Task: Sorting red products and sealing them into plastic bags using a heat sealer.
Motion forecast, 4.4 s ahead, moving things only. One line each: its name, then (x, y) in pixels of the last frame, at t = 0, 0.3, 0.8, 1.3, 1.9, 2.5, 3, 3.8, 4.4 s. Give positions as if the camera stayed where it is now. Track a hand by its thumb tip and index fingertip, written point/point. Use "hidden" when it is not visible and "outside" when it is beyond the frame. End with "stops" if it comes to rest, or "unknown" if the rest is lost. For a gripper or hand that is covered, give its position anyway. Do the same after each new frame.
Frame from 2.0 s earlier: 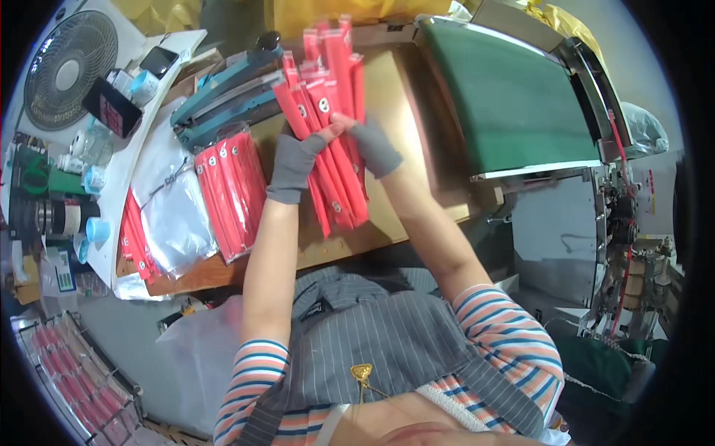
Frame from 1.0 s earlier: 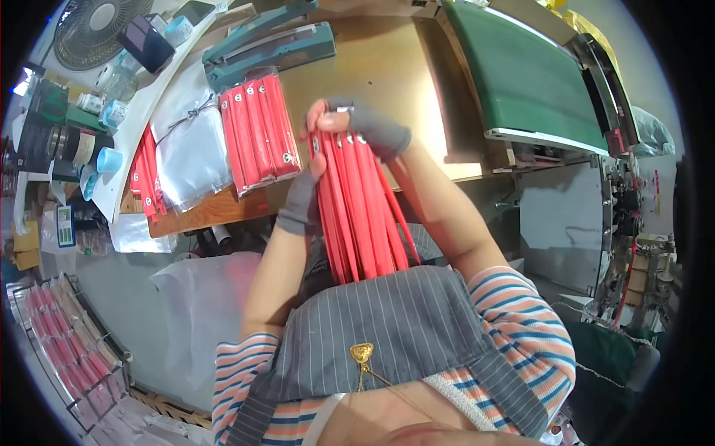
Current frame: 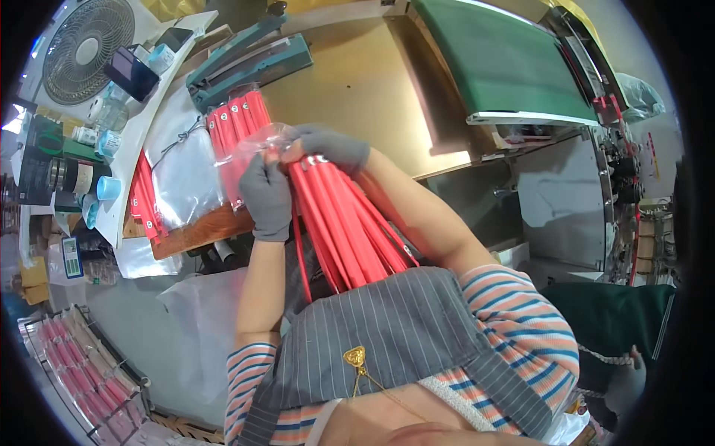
bundle of red paper sleeves: (344, 223) (369, 214) (363, 218) (328, 69) (314, 68) (294, 121) (276, 118) (278, 132) (209, 229)
small clear plastic bag: (255, 156) (273, 137) (354, 196) (328, 71) (309, 76) (291, 115) (275, 114) (276, 128) (209, 229)
sealed pack of red sleeves: (240, 125) (240, 125) (240, 125) (240, 125) (240, 125) (240, 125) (240, 125) (234, 161) (207, 247)
teal heat sealer: (249, 65) (249, 65) (249, 65) (249, 65) (241, 63) (234, 61) (242, 72) (246, 64) (246, 64)
large translucent plastic bag: (203, 318) (203, 318) (203, 318) (203, 318) (203, 318) (203, 318) (203, 318) (203, 318) (205, 344)
left hand: (263, 154)/(269, 158) (264, 114)/(272, 114) (359, 237)/(342, 252) (263, 70)/(268, 73) (287, 32)/(292, 35) (269, 93)/(263, 94) (256, 94)/(254, 97) (217, 156)/(220, 153) (201, 322)/(176, 319)
right hand: (297, 154)/(275, 147) (346, 133)/(313, 119) (381, 206)/(364, 206) (377, 27)/(384, 19) (358, 24)/(362, 3) (252, 12)/(265, 9) (283, 29)/(289, 28) (290, 122)/(290, 110) (219, 214)/(206, 218)

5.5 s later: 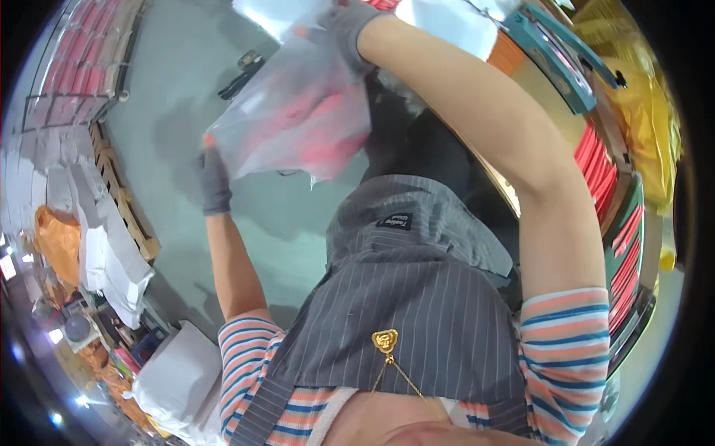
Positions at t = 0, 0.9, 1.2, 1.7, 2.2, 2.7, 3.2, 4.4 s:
large translucent plastic bag: (296, 117) hidden hidden hidden hidden hidden (311, 94) (311, 94)
bundle of red paper sleeves: hidden (595, 189) (595, 189) (595, 189) (595, 189) (595, 189) (589, 182) (536, 213)
left hand: (203, 138)/(218, 159) (530, 119)/(527, 94) (530, 117)/(530, 97) (531, 122)/(531, 104) (531, 124)/(532, 105) (552, 137)/(546, 116) (595, 169)/(587, 147) (538, 159)/(536, 162)
right hand: (355, 69)/(315, 30) (495, 181)/(518, 173) (497, 181)/(520, 175) (496, 184)/(522, 178) (545, 199)/(566, 196) (624, 272)/(620, 283) (607, 176)/(600, 193) (572, 159)/(556, 154)

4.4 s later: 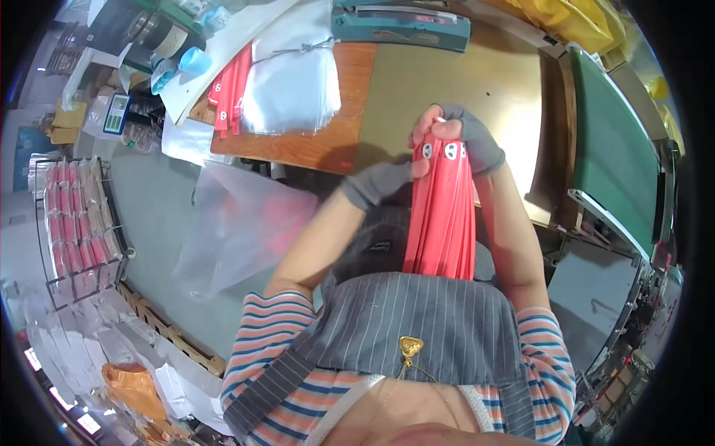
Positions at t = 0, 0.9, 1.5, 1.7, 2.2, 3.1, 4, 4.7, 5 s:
teal heat sealer: (400, 26) (400, 26) (400, 26) (400, 26) (400, 20) (401, 9) (410, 10) stops
bundle of red paper sleeves: (442, 206) (475, 216) (458, 194) (508, 75) (529, 78) (403, 73) (399, 67) (406, 75) (406, 75)
small clear plastic bag: hidden (429, 108) (450, 169) (506, 86) (524, 76) (403, 71) (399, 64) (406, 75) (406, 75)
yellow sack of red scraps: (564, 20) (564, 20) (564, 20) (564, 20) (564, 20) (564, 20) (564, 20) outside outside
left hand: (414, 151)/(432, 142) (426, 58)/(424, 74) (462, 188)/(451, 187) (458, 32)/(448, 31) (511, 30)/(506, 33) (393, 43)/(390, 42) (391, 49)/(383, 48) outside outside
right hand: (442, 124)/(427, 132) (499, 135)/(473, 103) (482, 184)/(491, 182) (549, 92)/(555, 90) (578, 61)/(584, 46) outside (571, 18)/(573, 29) (606, 18)/(605, 15) unknown

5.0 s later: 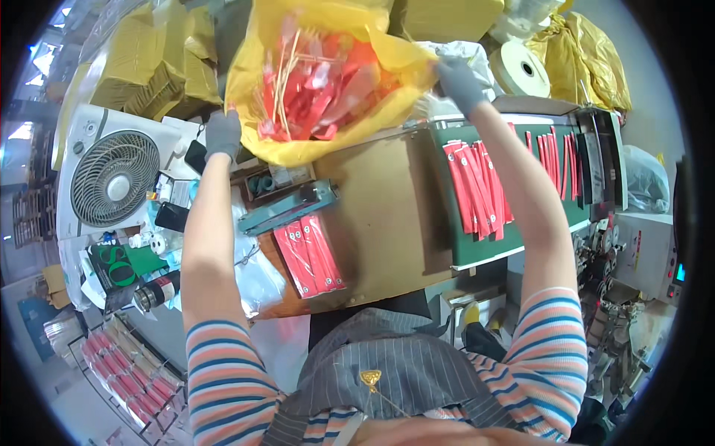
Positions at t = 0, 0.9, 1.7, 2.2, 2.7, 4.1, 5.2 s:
yellow sack of red scraps: (324, 84) (340, 94) (364, 115) stops
small clear plastic bag: hidden hidden (261, 285) (280, 288) (366, 288) (305, 220) (310, 211)
left hand: (237, 91)/(233, 108) (249, 104)/(242, 122) (249, 301)/(246, 294) (282, 294)/(282, 287) (325, 282)/(329, 276) (360, 207)/(342, 200) (355, 211)/(340, 199)
right hand: (449, 50)/(448, 53) (453, 123)/(462, 110) (393, 229)/(396, 221) (386, 286)/(384, 280) (409, 273)/(414, 273) (373, 286)/(384, 256) (376, 298)/(388, 266)

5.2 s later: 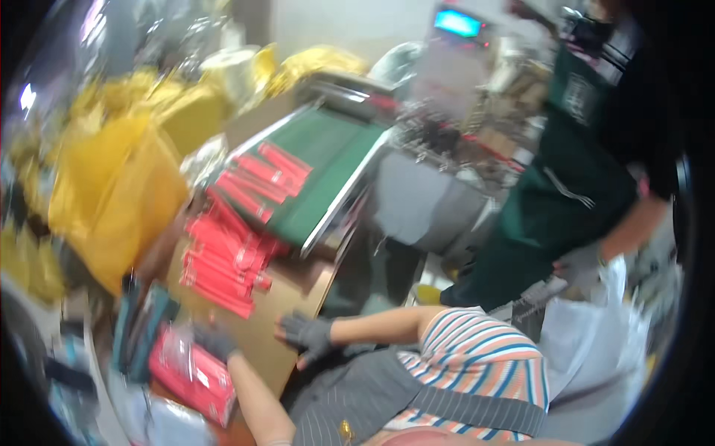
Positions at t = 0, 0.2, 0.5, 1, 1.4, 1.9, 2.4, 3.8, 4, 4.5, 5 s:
bundle of red paper sleeves: (226, 259) (226, 259) (228, 268) (215, 278) (216, 288) (189, 290) (267, 361) (226, 294) (211, 261) (232, 315) (207, 347)
small clear plastic bag: (179, 351) (186, 348) (190, 355) (171, 340) (176, 345) hidden hidden (229, 287) (218, 258) (233, 307) (207, 340)
left hand: (210, 321)/(192, 322) (213, 313)/(196, 316) (215, 317)/(199, 320) (220, 287)/(191, 289) (176, 284)/(187, 281) (189, 324)/(186, 312) (253, 351)/(244, 327) (197, 305)/(196, 311) (183, 297)/(180, 299) (180, 310)/(185, 315) (173, 318)/(181, 318)
right hand: (302, 368)/(276, 333) (245, 309)/(242, 269) (225, 252)/(235, 225) (245, 214)/(246, 197) (196, 274)/(211, 257) (204, 305)/(179, 271) (230, 343)/(201, 302) (240, 246)/(238, 242) (217, 236)/(215, 239) (238, 237)/(234, 238) (208, 288)/(190, 262)

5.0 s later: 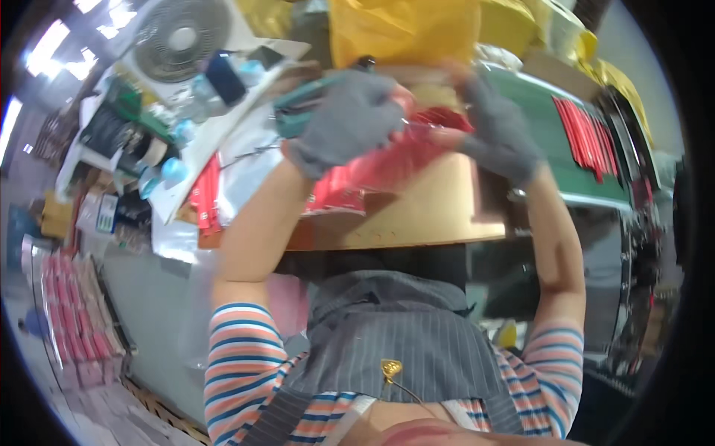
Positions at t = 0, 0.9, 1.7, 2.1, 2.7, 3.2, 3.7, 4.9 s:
teal heat sealer: (307, 106) (331, 106) (326, 110) stops
large translucent plastic bag: (279, 307) (279, 307) (279, 307) (201, 322) (243, 343) (242, 330) (233, 310) (227, 292)
bundle of red paper sleeves: (335, 195) (335, 195) (329, 181) (193, 284) (214, 351) (206, 327) (233, 312) hidden
small clear plastic bag: (335, 195) (335, 195) (329, 181) (193, 284) (214, 351) (206, 327) (233, 312) hidden
bundle of red paper sleeves: (404, 151) (349, 158) (331, 175) (230, 249) (217, 344) (214, 317) (241, 306) hidden
small clear plastic bag: (400, 151) (349, 156) (331, 172) (230, 249) (217, 344) (214, 317) (241, 306) hidden
left hand: (403, 105)/(406, 115) (336, 130)/(334, 132) (308, 161)/(307, 171) (185, 301)/(177, 303) (223, 377)/(230, 375) (225, 362)/(242, 368) (216, 364)/(234, 368) (405, 158)/(402, 154)
right hand: (448, 124)/(455, 93) (367, 74)/(372, 73) (334, 171)/(343, 158) (237, 224)/(231, 228) (235, 328)/(218, 323) (226, 292)/(211, 282) (254, 297)/(247, 295) (263, 305)/(259, 295)

